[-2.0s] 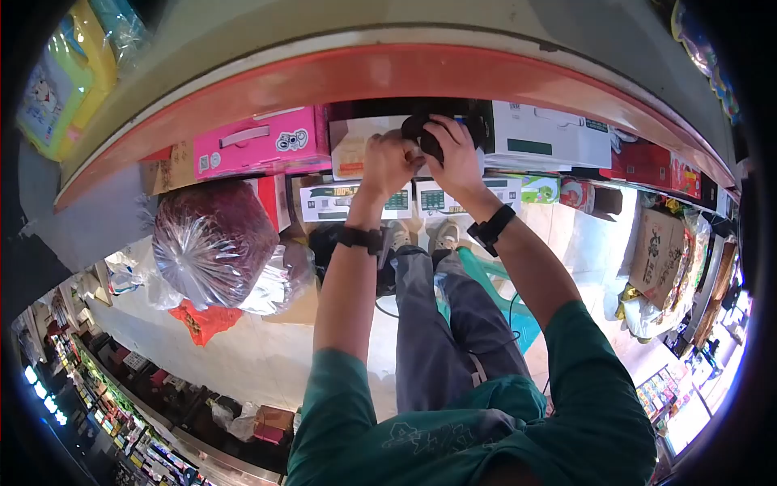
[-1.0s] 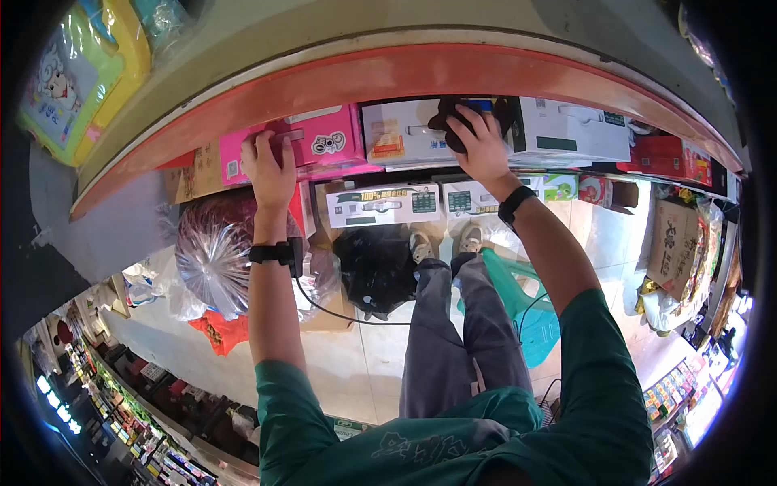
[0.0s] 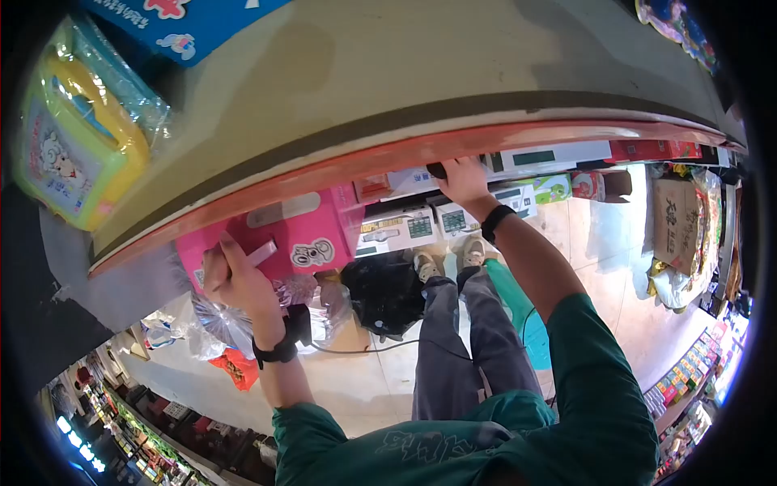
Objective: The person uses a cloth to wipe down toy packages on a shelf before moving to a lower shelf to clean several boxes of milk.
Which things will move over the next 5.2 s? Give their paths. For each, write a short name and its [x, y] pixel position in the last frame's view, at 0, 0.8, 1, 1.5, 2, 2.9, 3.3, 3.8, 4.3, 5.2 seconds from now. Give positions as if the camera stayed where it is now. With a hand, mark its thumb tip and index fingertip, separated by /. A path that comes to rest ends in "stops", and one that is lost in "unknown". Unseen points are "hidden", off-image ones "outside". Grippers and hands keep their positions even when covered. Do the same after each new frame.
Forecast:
dark brown cloth: [437, 170] [441, 176] [442, 178] hidden hidden [486, 219] [450, 230] [496, 206] [480, 205] [483, 213]
pink cartoon drink carton: [267, 243] [255, 253] [272, 234] [301, 221] [297, 217] [291, 210] [276, 207] [270, 207] [273, 192] [272, 193]
left hand: [222, 233]/[243, 258] [191, 253]/[216, 276] [220, 206]/[233, 213] [249, 195]/[248, 191] [269, 186]/[264, 180] [260, 173]/[258, 172] [257, 177]/[255, 174] [256, 177]/[255, 179] [253, 175]/[259, 179] [421, 191]/[407, 158]
right hand: [441, 178]/[432, 149] [438, 178]/[435, 149] [439, 176]/[436, 148] [437, 173]/[435, 154] [432, 172]/[433, 161] [488, 227]/[492, 214] [457, 241]/[454, 228] [501, 215]/[499, 205] [477, 220]/[481, 203] [488, 224]/[488, 209]

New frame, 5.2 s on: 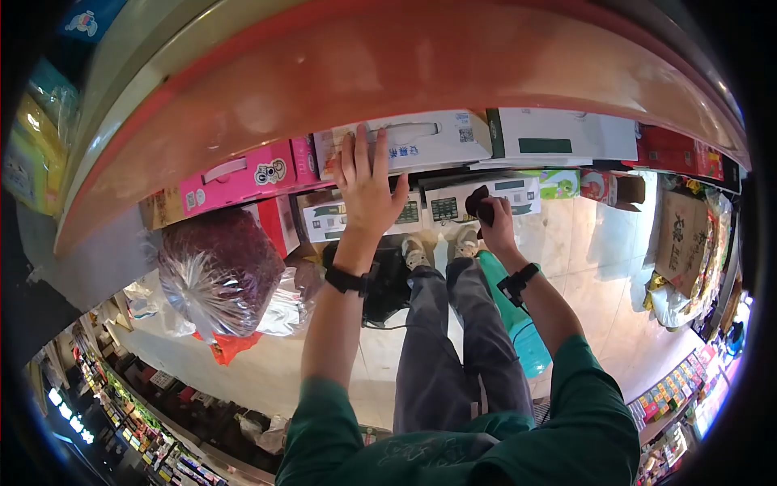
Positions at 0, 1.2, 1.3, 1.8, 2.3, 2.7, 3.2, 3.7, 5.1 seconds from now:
dark brown cloth: [480, 204] [557, 214] [553, 208] [532, 188] [528, 189] [472, 204] [518, 194] [528, 187] [523, 195]
left hand: [401, 174]/[384, 131] [429, 210]/[409, 188] [455, 221]/[441, 196] [453, 226]/[450, 187] [438, 226]/[429, 191] stops
right hand: [484, 218]/[485, 201] [557, 222]/[563, 209] [554, 217]/[560, 205] [532, 203]/[536, 189] [523, 201]/[532, 183] [457, 220]/[454, 201] [509, 208]/[510, 188] [526, 199]/[529, 181] [523, 212]/[520, 189]

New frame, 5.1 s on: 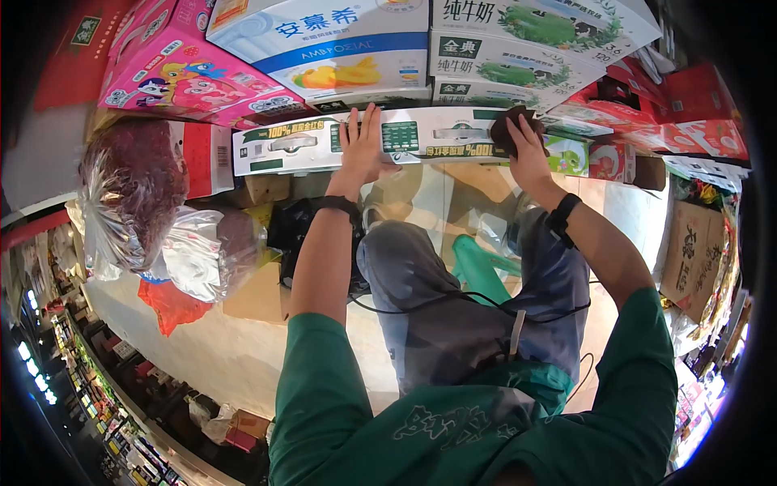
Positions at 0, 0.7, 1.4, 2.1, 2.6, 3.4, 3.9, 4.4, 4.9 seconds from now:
dark brown cloth: [514, 130] [397, 140] [519, 131] [517, 139] [486, 134] [515, 122] [467, 120] [510, 124] [512, 127]
left hand: [396, 171]/[376, 109] [364, 172]/[339, 115] [366, 166]/[339, 113] [434, 176]/[424, 120] stops
right hand: [514, 156]/[510, 119] [396, 172]/[373, 150] [530, 154]/[510, 120] [522, 165]/[507, 134] [472, 168]/[464, 131] [514, 143]/[513, 107] [448, 151]/[442, 112] [502, 149]/[498, 110] [491, 149]/[495, 111]

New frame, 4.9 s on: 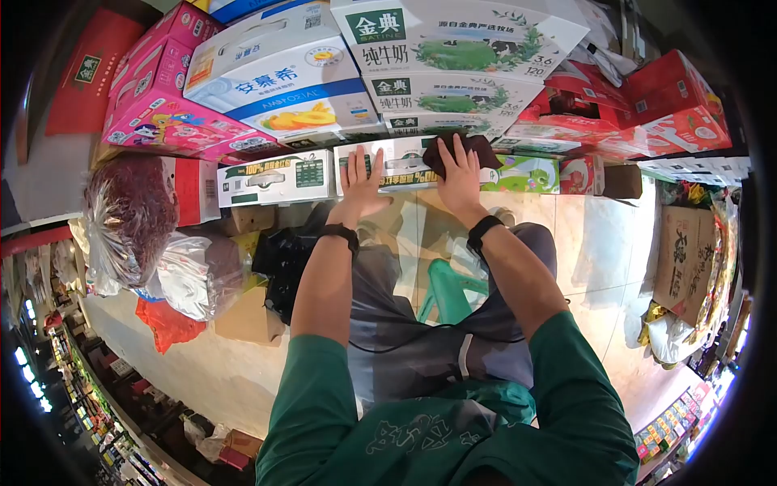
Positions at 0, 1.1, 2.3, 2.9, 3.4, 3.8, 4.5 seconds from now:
dark brown cloth: [459, 153] [480, 150] [446, 178] [441, 181] [427, 177] [479, 186] [398, 158]
white and green milk carton: [410, 163] [419, 164] [417, 202] [414, 208] [412, 203] [415, 195] [408, 193]
left hand: [389, 203]/[379, 150] [429, 185]/[417, 162] [418, 215]/[412, 207] [414, 217]/[417, 212] [416, 201]/[419, 202] [415, 198]/[420, 190] [414, 197]/[416, 194]
right hand: [441, 176]/[441, 139] [487, 166]/[480, 138] [448, 185]/[449, 175] [438, 185]/[440, 181] [430, 186]/[428, 170] [479, 196]/[480, 180] [401, 167]/[401, 153]

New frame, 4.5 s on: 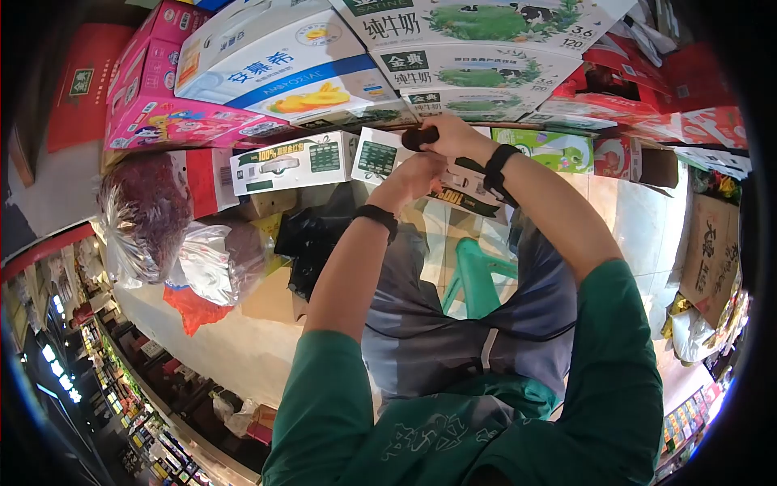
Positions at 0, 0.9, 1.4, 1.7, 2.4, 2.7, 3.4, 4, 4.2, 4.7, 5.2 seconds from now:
dark brown cloth: [420, 137] [452, 165] [417, 150] [495, 170] [454, 166] [492, 172] [394, 139] [484, 155] [487, 144] [526, 128] [499, 133]
white and green milk carton: [432, 174] [438, 194] [436, 196] [440, 190] [438, 195] [440, 195] [433, 190] [437, 177] [441, 170] [446, 131] [435, 141]
left hand: [438, 180]/[441, 177] [438, 209]/[439, 205] [434, 209]/[436, 209] [435, 199]/[435, 201] [436, 209]/[434, 205] [438, 209]/[436, 205] [434, 204]/[437, 202] [438, 178]/[435, 177] [440, 177]/[434, 165] [451, 138]/[433, 135] [363, 180]/[366, 121]
right hand: [423, 147]/[422, 131] [451, 179]/[448, 169] [415, 158]/[418, 156] [486, 172]/[490, 177] [455, 175]/[454, 171] [488, 173]/[495, 176] [392, 145]/[400, 144] [474, 154]/[481, 166] [487, 154]/[489, 164] [528, 134]/[529, 125] [501, 160]/[493, 121]

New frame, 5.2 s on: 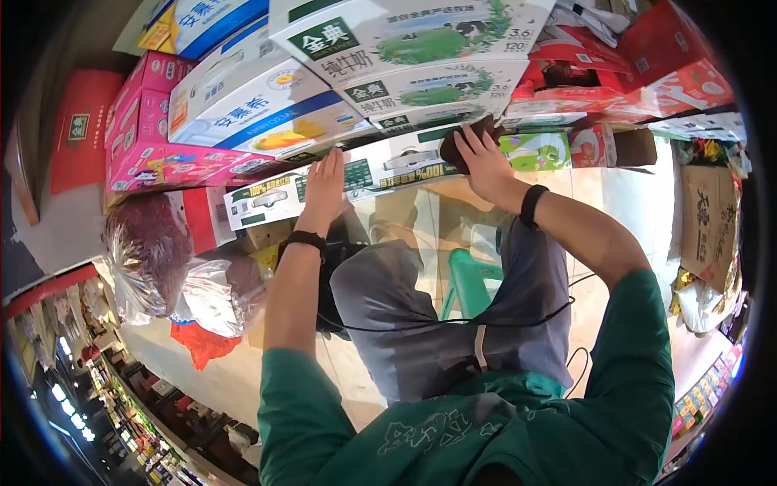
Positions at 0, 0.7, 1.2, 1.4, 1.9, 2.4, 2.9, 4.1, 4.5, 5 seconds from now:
dark brown cloth: [466, 143] [390, 169] [352, 168] [367, 159] [452, 146] [422, 168] [370, 176] [477, 144] [559, 5] outside
left hand: [347, 204]/[343, 150] [345, 205]/[307, 156] stops
right hand: [471, 169]/[459, 133] [392, 196]/[368, 168] [354, 194]/[329, 173] [381, 182]/[354, 160] [474, 169]/[436, 148] [436, 191]/[393, 187] [380, 197]/[343, 192] [473, 149]/[478, 129] outside outside

